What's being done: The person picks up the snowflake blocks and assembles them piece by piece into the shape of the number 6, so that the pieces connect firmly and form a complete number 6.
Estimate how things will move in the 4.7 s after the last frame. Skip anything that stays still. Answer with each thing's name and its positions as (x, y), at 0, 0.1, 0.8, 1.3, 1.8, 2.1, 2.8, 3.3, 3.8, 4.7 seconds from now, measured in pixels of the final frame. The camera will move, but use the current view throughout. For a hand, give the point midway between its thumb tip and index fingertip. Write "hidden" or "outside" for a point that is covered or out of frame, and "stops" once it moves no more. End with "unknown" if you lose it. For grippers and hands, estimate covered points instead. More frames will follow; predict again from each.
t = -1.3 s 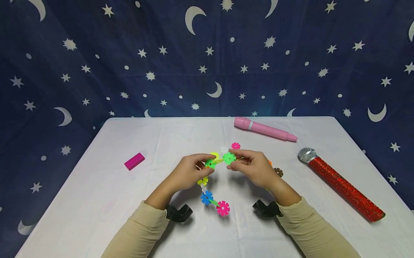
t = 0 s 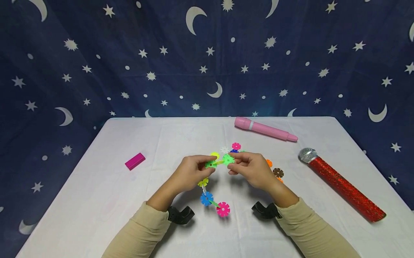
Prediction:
green snowflake block: (228, 160) (227, 161) (223, 159) (223, 160) (221, 157) (216, 158) (218, 158) (219, 159) (218, 161) (208, 153)
yellow snowflake block: hidden hidden (239, 162) (239, 168) (241, 171) (232, 165) (229, 160) (228, 161) (226, 163) (216, 153)
left hand: (217, 166) (217, 166) (215, 165) (215, 164) (215, 157) (216, 156) (219, 158) (218, 159) (218, 160) (211, 153)
right hand: (230, 162) (229, 164) (242, 162) (240, 168) (241, 170) (236, 167) (234, 163) (233, 163) (231, 165) (229, 168)

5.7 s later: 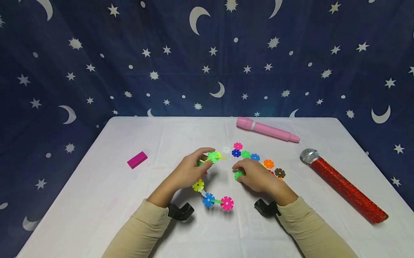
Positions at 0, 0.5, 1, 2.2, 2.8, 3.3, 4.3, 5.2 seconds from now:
multicolored snowflake block chain: (199, 185) (200, 186) (201, 187) (191, 183) (183, 182) (184, 185) (197, 193) (205, 196)
green snowflake block: (213, 157) (214, 157) (215, 157) (197, 150) (192, 149) (195, 154) (200, 160) (205, 161)
yellow snowflake block: (221, 158) (223, 157) (223, 157) (205, 150) (199, 148) (203, 154) (208, 158) (212, 158)
green snowflake block: (239, 175) (234, 157) (232, 158) (212, 148) (206, 147) (210, 153) (216, 156) (220, 154)
white snowflake block: hidden hidden hidden (210, 162) (210, 162) (226, 169) (234, 157) (230, 157)
left hand: (215, 157) (216, 157) (216, 157) (202, 153) (196, 151) (199, 156) (209, 163) (215, 159)
right hand: (237, 175) (236, 159) (237, 158) (223, 166) (214, 170) (228, 169) (237, 164) (232, 160)

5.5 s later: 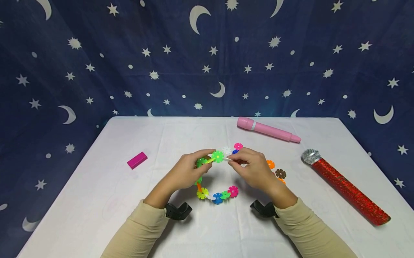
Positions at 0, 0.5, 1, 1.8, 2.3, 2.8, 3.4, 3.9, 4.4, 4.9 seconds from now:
multicolored snowflake block chain: (202, 193) (203, 198) (203, 199) (187, 193) (184, 193) (187, 197) (195, 198) (203, 198) (203, 188) (208, 191)
green snowflake block: (201, 163) (202, 163) (202, 164) (188, 158) (186, 158) (192, 163) (194, 162) (197, 164) (197, 162) (200, 165)
yellow snowflake block: (210, 161) (210, 162) (210, 162) (195, 156) (193, 158) (198, 162) (200, 161) (203, 161) hidden hidden
green snowflake block: (218, 156) (217, 157) (217, 160) (202, 154) (201, 155) (206, 160) (207, 157) stops
white snowflake block: (228, 160) (226, 160) (224, 162) (209, 156) (208, 158) (214, 164) (216, 159) (219, 159) stops
yellow snowflake block: (218, 156) (218, 156) (218, 156) (218, 156) (218, 159) (229, 167) (232, 163) (230, 159) stops
left hand: (215, 159) (217, 159) (217, 161) (202, 155) (201, 156) (206, 161) (210, 158) (213, 158) (215, 156) (219, 159)
right hand: (230, 162) (228, 163) (226, 165) (222, 160) (221, 163) (230, 166) (233, 163) (232, 160) stops

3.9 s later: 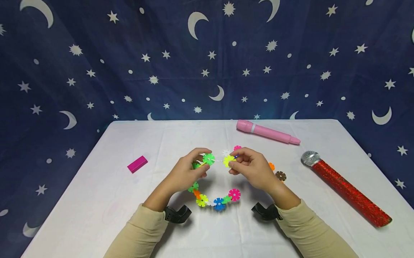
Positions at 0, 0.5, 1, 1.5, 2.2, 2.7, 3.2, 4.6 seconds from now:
multicolored snowflake block chain: (202, 201) (203, 191) (207, 194) (211, 200) (212, 202) (212, 203) (212, 204) (223, 207)
green snowflake block: (196, 166) (196, 164) (200, 167) hidden hidden hidden hidden (207, 202)
yellow snowflake block: (202, 163) hidden hidden hidden hidden hidden hidden (204, 194)
green snowflake block: (209, 159) (209, 158) (209, 160) (200, 163) (203, 165) (203, 166) (202, 166) (206, 168)
white snowflake block: (218, 161) (219, 159) (219, 161) (208, 162) (210, 165) stops
yellow snowflake block: (229, 161) (229, 160) (228, 161) (217, 159) (219, 163) (220, 164) (218, 162) (218, 161)
dark blue snowflake block: (236, 157) (236, 157) (236, 157) (236, 157) (237, 165) (239, 171) (240, 171) (225, 163)
right hand: (231, 162) (230, 162) (230, 161) (238, 156) (240, 166) (239, 170) (239, 170) (229, 166)

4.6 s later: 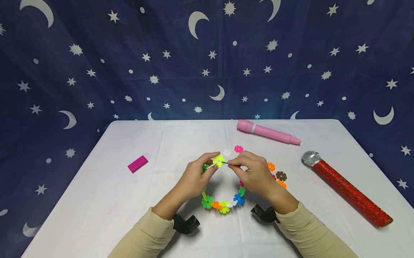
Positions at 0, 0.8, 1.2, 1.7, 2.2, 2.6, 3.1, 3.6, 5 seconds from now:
green snowflake block: (207, 202) (203, 202) (203, 202) (204, 196) (205, 195) (205, 195) (205, 197) (204, 197) (196, 192)
yellow snowflake block: (219, 161) (218, 162) (218, 163) (215, 157) (215, 157) (216, 157) (215, 157) (216, 159) (205, 163)
dark blue snowflake block: (226, 163) (227, 165) (228, 166) (224, 159) (225, 159) (225, 160) (224, 159) (225, 160) (214, 163)
green snowflake block: (246, 157) (246, 157) (248, 167) (239, 160) (237, 160) (236, 160) (234, 159) (234, 160) (223, 161)
right hand: (230, 166) (247, 161) (248, 166) (242, 161) (240, 161) (239, 161) (236, 161) (236, 162) (253, 158)

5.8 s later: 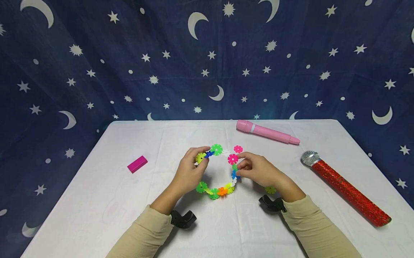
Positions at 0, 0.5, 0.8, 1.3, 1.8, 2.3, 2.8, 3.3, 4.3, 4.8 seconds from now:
multicolored snowflake block chain: (223, 191) (222, 194) (222, 195) (222, 198) (222, 199) (221, 202) (217, 208) (217, 209) (221, 202) (220, 195)
green snowflake block: (202, 187) (207, 193) (207, 193) (207, 197) (207, 198) (206, 199) (200, 200) (200, 203) (206, 199) (205, 192)
yellow snowflake block: (201, 158) (204, 163) (204, 164) (203, 166) (203, 166) (205, 167) (204, 167) (206, 167) (208, 169) (208, 164)
dark blue snowflake block: (209, 154) (212, 160) (212, 161) (211, 164) (211, 165) (212, 166) (211, 165) (210, 169) (218, 167) (218, 163)
green snowflake block: (216, 150) (219, 156) (219, 156) (218, 159) (218, 161) (220, 162) (219, 163) (217, 166) hidden hidden
left hand: (210, 154) (213, 161) (213, 161) (215, 161) (216, 161) (217, 164) (215, 167) (213, 171) (217, 165) (219, 164)
right hand: (238, 167) (236, 165) (236, 165) (235, 167) (234, 168) (235, 168) (233, 174) (231, 173) (231, 168) (231, 164)

